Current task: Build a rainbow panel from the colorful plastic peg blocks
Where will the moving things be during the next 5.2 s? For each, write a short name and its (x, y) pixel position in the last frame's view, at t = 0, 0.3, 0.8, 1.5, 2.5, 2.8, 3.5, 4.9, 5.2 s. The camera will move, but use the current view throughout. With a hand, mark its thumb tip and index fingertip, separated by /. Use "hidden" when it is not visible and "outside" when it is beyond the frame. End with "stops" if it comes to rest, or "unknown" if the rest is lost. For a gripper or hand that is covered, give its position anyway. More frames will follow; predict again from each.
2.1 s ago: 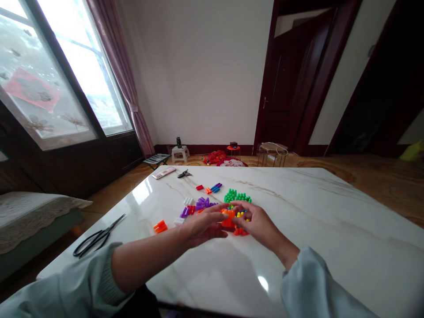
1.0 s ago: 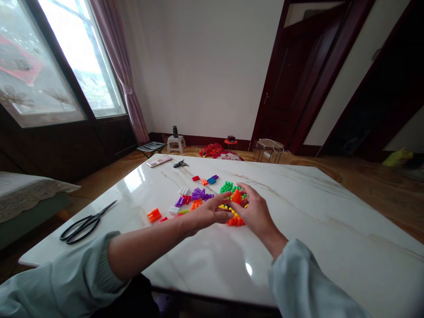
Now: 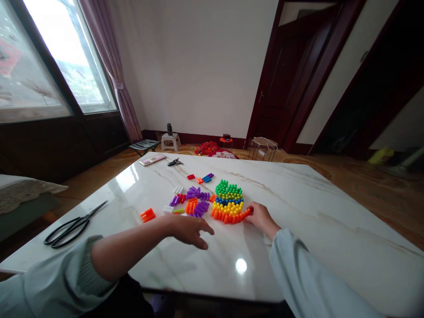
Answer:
orange peg block: (191, 207) (191, 207) (190, 207) (202, 198) (216, 213) (217, 209) (253, 196) (245, 204) hidden
left hand: (206, 250)/(215, 235) (202, 228)/(206, 222) (189, 213)/(197, 201) (200, 204)/(200, 201) (208, 213)/(219, 211) (210, 211)/(219, 210) (213, 209)/(220, 206) (188, 197)/(194, 195) (170, 220)/(173, 215)
right hand: (247, 218)/(246, 212) (247, 217)/(246, 211) (253, 206)/(256, 195) (232, 204)/(230, 198) (214, 219)/(215, 202) (212, 216)/(215, 203) (247, 198)/(250, 190) (249, 192)/(248, 194) (241, 189)/(240, 193)

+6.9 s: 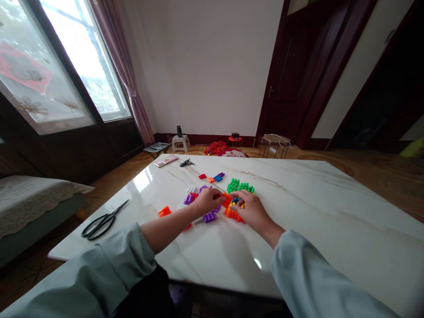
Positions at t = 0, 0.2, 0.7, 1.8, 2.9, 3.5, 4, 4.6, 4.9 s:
orange peg block: (227, 200) (231, 202) (250, 195) (257, 205) hidden hidden hidden hidden hidden
orange peg block: (211, 179) (211, 179) (211, 179) (211, 179) hidden hidden (222, 189) (234, 205) (240, 199)
orange peg block: (225, 197) (225, 197) (225, 197) (225, 197) (225, 197) (226, 197) (226, 201) (226, 208) (221, 202)
left hand: (222, 199)/(220, 204) (229, 202)/(226, 207) (233, 204)/(232, 208) (215, 226)/(220, 218) (214, 185)/(215, 182) (226, 201)/(229, 197) (223, 193)/(224, 192) (235, 198)/(235, 200) (226, 195)/(228, 197)
right hand: (233, 206)/(229, 197) (229, 208)/(227, 197) (246, 201)/(247, 191) (264, 215)/(264, 206) (253, 205)/(249, 202) (254, 204)/(251, 202) (252, 204)/(251, 202) (236, 199)/(236, 196) (244, 200)/(241, 196)

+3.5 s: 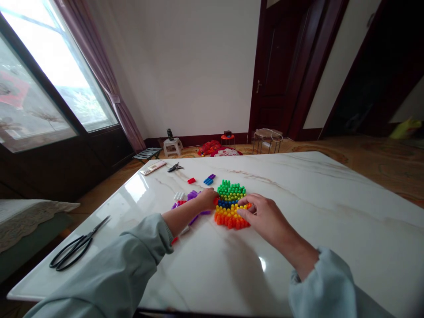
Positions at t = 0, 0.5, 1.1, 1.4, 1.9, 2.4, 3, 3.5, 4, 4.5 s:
orange peg block: hidden (208, 195) (208, 222) (220, 209) (213, 226) (213, 228) hidden hidden hidden hidden
orange peg block: (216, 201) (213, 207) (208, 219) (205, 212) (203, 215) (206, 218) (213, 219) (218, 218) (231, 228) (231, 226)
left hand: (216, 206)/(219, 201) (212, 198)/(213, 196) (218, 206)/(219, 208) (211, 202)/(214, 203) (209, 219)/(208, 209) (212, 220)/(210, 210) (217, 225)/(213, 215) (217, 221)/(215, 211) (208, 214)/(209, 211) (194, 213)/(196, 210)
right hand: (241, 210)/(238, 207) (241, 209)/(240, 206) (218, 208)/(220, 203) (230, 206)/(228, 201) (228, 222)/(224, 224) (225, 222)/(223, 223) (212, 224)/(207, 219) (224, 218)/(219, 219) (234, 229)/(233, 231) (232, 227)/(232, 226)

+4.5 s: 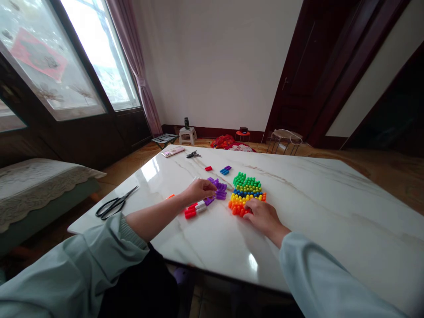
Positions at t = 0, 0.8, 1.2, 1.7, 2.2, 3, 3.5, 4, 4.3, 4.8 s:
orange peg block: (171, 197) (183, 189) (222, 202) (235, 195) (253, 193) (259, 215) (254, 214) (251, 217) (251, 217) hidden
purple peg block: (209, 201) (209, 201) (209, 201) (209, 201) (209, 201) (209, 201) (209, 201) (211, 199) (219, 198) (238, 195)
left hand: (215, 194)/(217, 192) (185, 191)/(186, 187) (232, 195)/(228, 198) (236, 187)/(234, 202) (239, 202)/(235, 203) (223, 197)/(222, 196) (204, 187)/(207, 187) (214, 207)/(219, 198) (216, 198)/(218, 194) (235, 202)/(231, 202)
right hand: (247, 213)/(247, 212) (245, 201)/(246, 202) (231, 209)/(225, 199) (238, 196)/(238, 189) (252, 194)/(253, 187) (264, 220)/(262, 220) (256, 216)/(255, 216) (254, 211)/(253, 210) (251, 206)/(249, 206) (242, 197)/(239, 189)

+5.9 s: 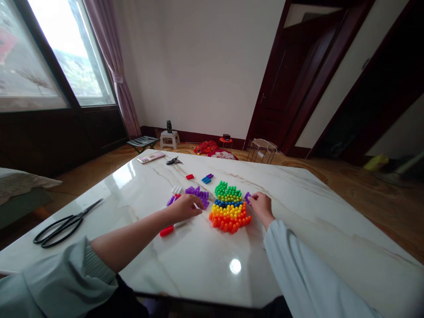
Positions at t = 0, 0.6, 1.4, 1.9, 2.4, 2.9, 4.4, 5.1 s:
purple peg block: (205, 203) (205, 203) (203, 203) (207, 199) (209, 203) (210, 197) (254, 217) (250, 198)
left hand: (200, 211)/(204, 211) (180, 198)/(185, 197) (198, 207)/(199, 202) (204, 202)/(209, 196) (207, 203)/(206, 199) (210, 201)/(208, 198) (210, 206)/(209, 205) (207, 206)/(207, 205)
right hand: (250, 198)/(250, 199) (250, 196)/(252, 196) (213, 207)/(210, 203) (210, 203)/(211, 195) (213, 204)/(211, 196) (214, 199)/(212, 196) (255, 226)/(253, 216) (253, 201)/(251, 199)

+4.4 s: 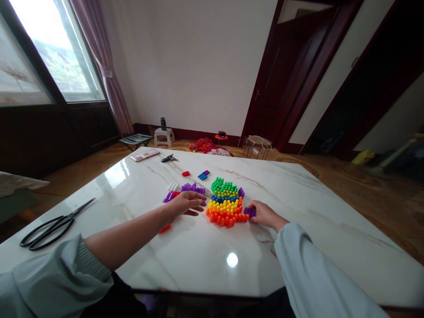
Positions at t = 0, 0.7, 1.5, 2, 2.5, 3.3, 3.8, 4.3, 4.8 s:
purple peg block: (250, 211) (246, 193) stops
purple peg block: (187, 187) (187, 187) (187, 187) (190, 187) (193, 187) (205, 198) (245, 183) (247, 200) (244, 200)
left hand: (206, 202)/(206, 200) (203, 202)/(203, 201) (193, 208)/(198, 207) (186, 195)/(200, 182) (192, 190)/(197, 191) (208, 196)/(201, 203) (207, 195)/(206, 196) (205, 196)/(204, 196) (194, 190)/(193, 187)
right hand: (251, 220)/(248, 210) (249, 196)/(246, 194) (248, 186)/(245, 177) (215, 197)/(210, 198) (220, 200)/(214, 199) (209, 199)/(201, 193) (240, 190)/(241, 183) (246, 206)/(244, 197) (248, 204)/(246, 196)

